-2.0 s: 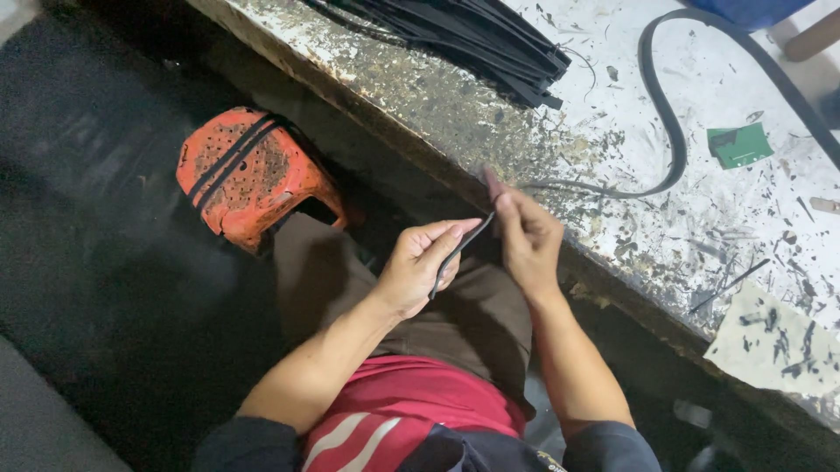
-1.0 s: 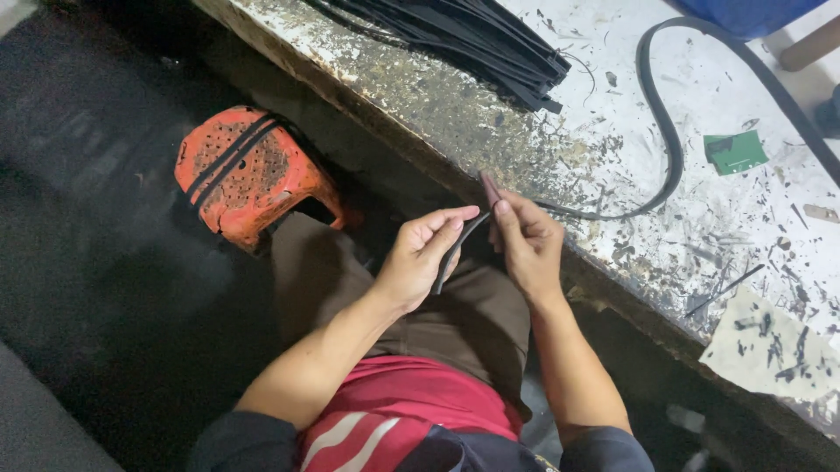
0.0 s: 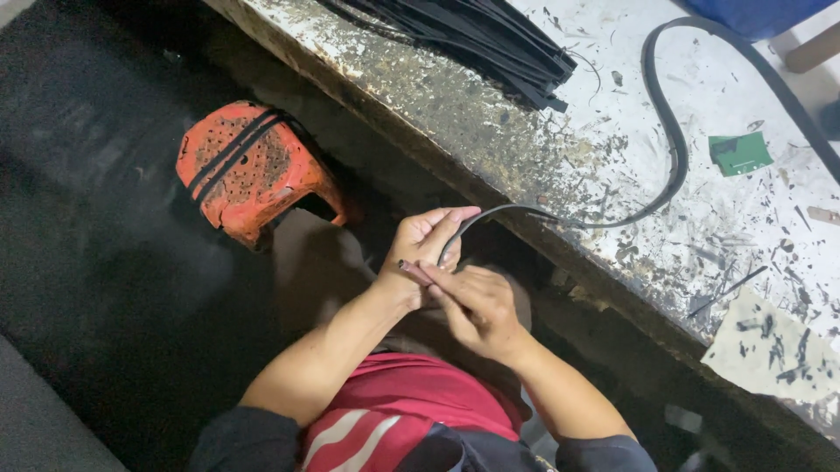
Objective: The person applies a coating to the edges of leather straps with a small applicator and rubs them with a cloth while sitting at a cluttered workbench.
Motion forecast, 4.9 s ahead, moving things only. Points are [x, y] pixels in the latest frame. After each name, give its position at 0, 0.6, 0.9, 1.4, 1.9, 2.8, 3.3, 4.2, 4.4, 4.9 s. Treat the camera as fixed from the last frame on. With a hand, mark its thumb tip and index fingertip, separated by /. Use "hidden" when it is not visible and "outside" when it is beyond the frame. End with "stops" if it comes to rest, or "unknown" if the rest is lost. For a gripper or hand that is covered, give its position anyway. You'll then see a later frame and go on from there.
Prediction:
long black leather strap: [663, 111] [663, 113] [660, 117] [660, 116] [659, 123] [629, 141] [679, 185] [479, 260] [338, 263] [233, 201]
reddish-brown stick tool: [420, 275] [458, 239] [473, 217] [487, 213] [533, 201] [645, 181] [792, 118] [518, 183] [432, 155] [243, 116]
left hand: [459, 213]/[476, 211] [463, 218]/[480, 219] [461, 221]/[478, 220] [458, 222]/[475, 219] [476, 245]/[478, 229] [426, 308]/[436, 285] [418, 332]/[418, 319] [230, 280]/[221, 269] [85, 338]/[69, 298] [45, 271]/[49, 249]
right hand: [433, 289]/[421, 270] [455, 246]/[447, 224] [474, 226]/[465, 206] [490, 225]/[485, 202] [507, 235]/[530, 213] [593, 185]/[645, 171] [711, 149]/[785, 124] [525, 291]/[548, 224] [452, 222]/[443, 172] [275, 148]/[253, 136]

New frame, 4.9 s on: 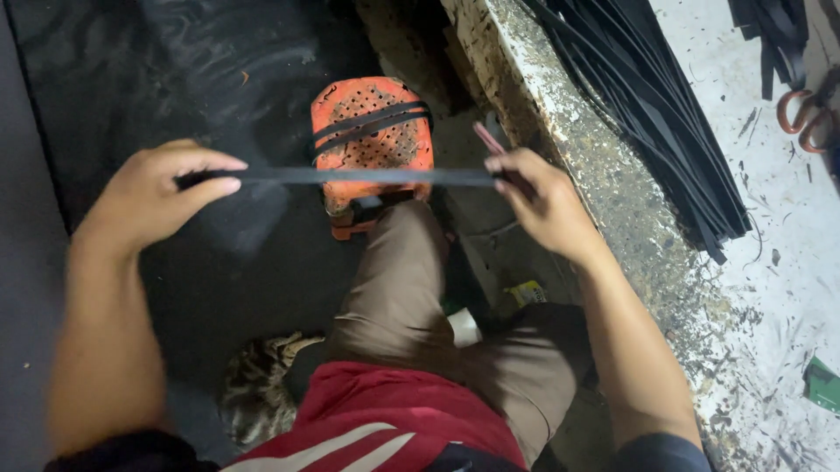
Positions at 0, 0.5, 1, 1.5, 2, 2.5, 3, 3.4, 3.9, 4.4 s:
long black leather strap: [367, 176] [371, 140] [378, 135] stops
reddish-brown stick tool: [500, 151] [548, 151] [747, 218] [770, 310] [761, 302] [764, 299] [749, 290] [709, 286] [714, 294] [714, 294]
thin black thread offcut: [759, 239] [759, 239] [759, 239] [759, 239] [759, 239] [759, 239] [759, 239] [759, 239] [766, 255] [775, 273]
left hand: [232, 185]/[243, 165] [364, 193]/[353, 186] [387, 234]/[386, 214] [556, 189]/[565, 177] [731, 204]/[740, 179] [722, 207]/[729, 181] [722, 206]/[731, 185] [721, 207]/[722, 190] [724, 204]/[727, 187] [716, 202]/[721, 187]
right hand: [497, 184]/[488, 166] [539, 184]/[530, 166] [739, 244]/[730, 224] [763, 318]/[789, 308] [752, 316]/[775, 302] [758, 312]/[778, 293] [745, 305]/[758, 290] [714, 297]/[722, 290] [765, 226]/[757, 216] [837, 288]/[819, 273]

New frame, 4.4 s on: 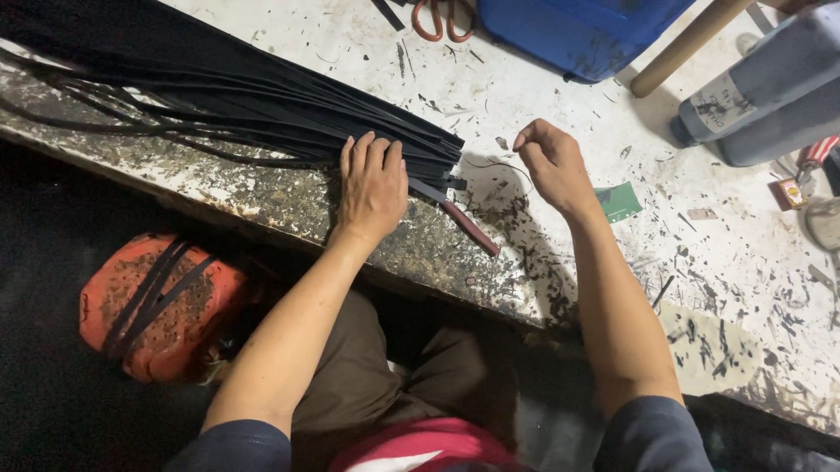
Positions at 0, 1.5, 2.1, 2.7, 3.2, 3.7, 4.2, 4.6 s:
thin black applicator stick: [658, 300] [658, 300] [663, 295] [652, 298] [648, 297] [685, 369] [656, 362] [641, 369]
thin black thread offcut: [499, 165] [547, 173] stops
left hand: [400, 162]/[396, 146] [407, 164]/[405, 153] [424, 172]/[417, 163] [427, 175]/[420, 169] [432, 186]/[424, 175] [612, 380]/[620, 374] [653, 382]/[667, 379] [655, 385]/[660, 383]
right hand: [529, 153]/[513, 150] [463, 207]/[466, 199] [664, 298]/[681, 302] [661, 325]/[666, 331] [658, 333]/[665, 336] [706, 413]/[703, 414] [693, 403]/[688, 399] [673, 404]/[667, 398]

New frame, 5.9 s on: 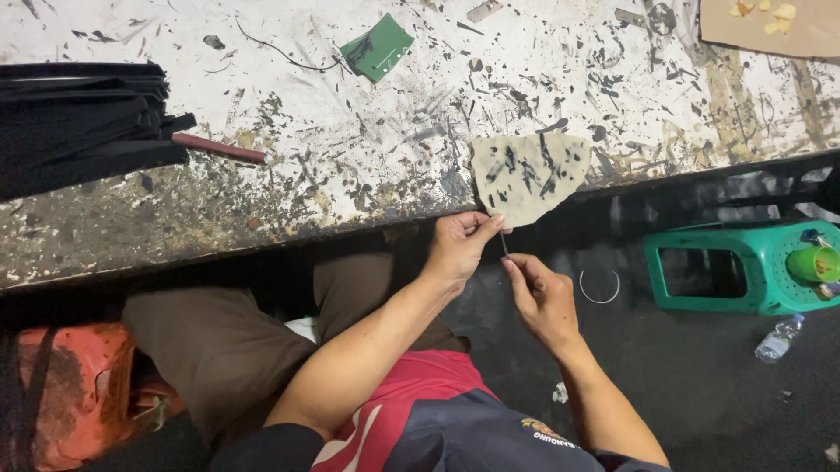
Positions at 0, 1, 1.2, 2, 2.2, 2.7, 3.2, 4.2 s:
thin black applicator stick: [503, 239] [516, 260] [509, 290] [515, 224] [515, 225] [506, 225] [452, 222] [386, 229]
left hand: [506, 214]/[504, 223] [515, 220]/[511, 227] [503, 215]/[507, 224] [502, 238]/[509, 228] [505, 243]/[513, 235] [506, 236]/[512, 219] [451, 220]/[456, 207] [387, 242]/[386, 222]
right hand: [508, 264]/[502, 261] [530, 289]/[518, 294] [524, 324]/[517, 336] [522, 255]/[508, 255] [520, 254]/[508, 255] [510, 262]/[499, 258] [456, 269]/[447, 266] [399, 275]/[396, 268]

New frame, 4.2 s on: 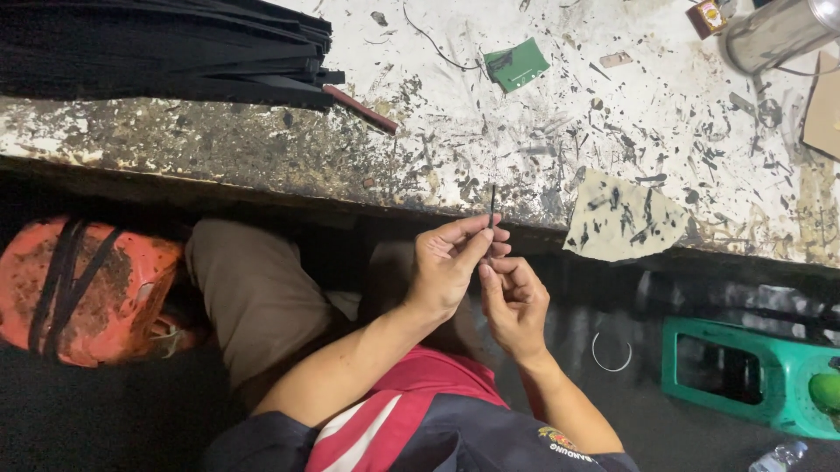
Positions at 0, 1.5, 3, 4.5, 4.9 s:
thin black applicator stick: [491, 224] [481, 234] [485, 242] [499, 249] [488, 253]
right hand: [485, 270]/[483, 264] [482, 271]/[477, 269] [482, 282]/[475, 280] [500, 275]/[486, 268] [487, 287]/[474, 280]

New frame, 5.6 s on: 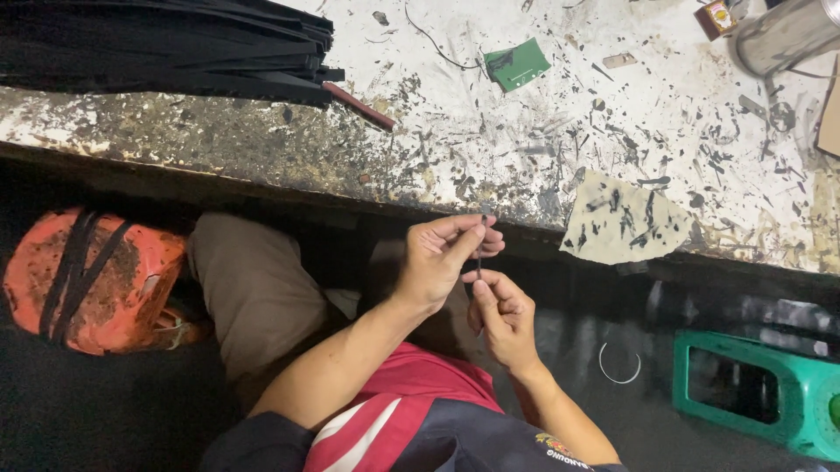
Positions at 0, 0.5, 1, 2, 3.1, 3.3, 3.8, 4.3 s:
left hand: [484, 229]/[492, 216] [482, 225]/[490, 215] [484, 228]/[496, 215] [487, 242]/[501, 228] [477, 237]/[493, 232] [478, 235]/[492, 231] [479, 238]/[491, 233] [479, 240]/[490, 224]

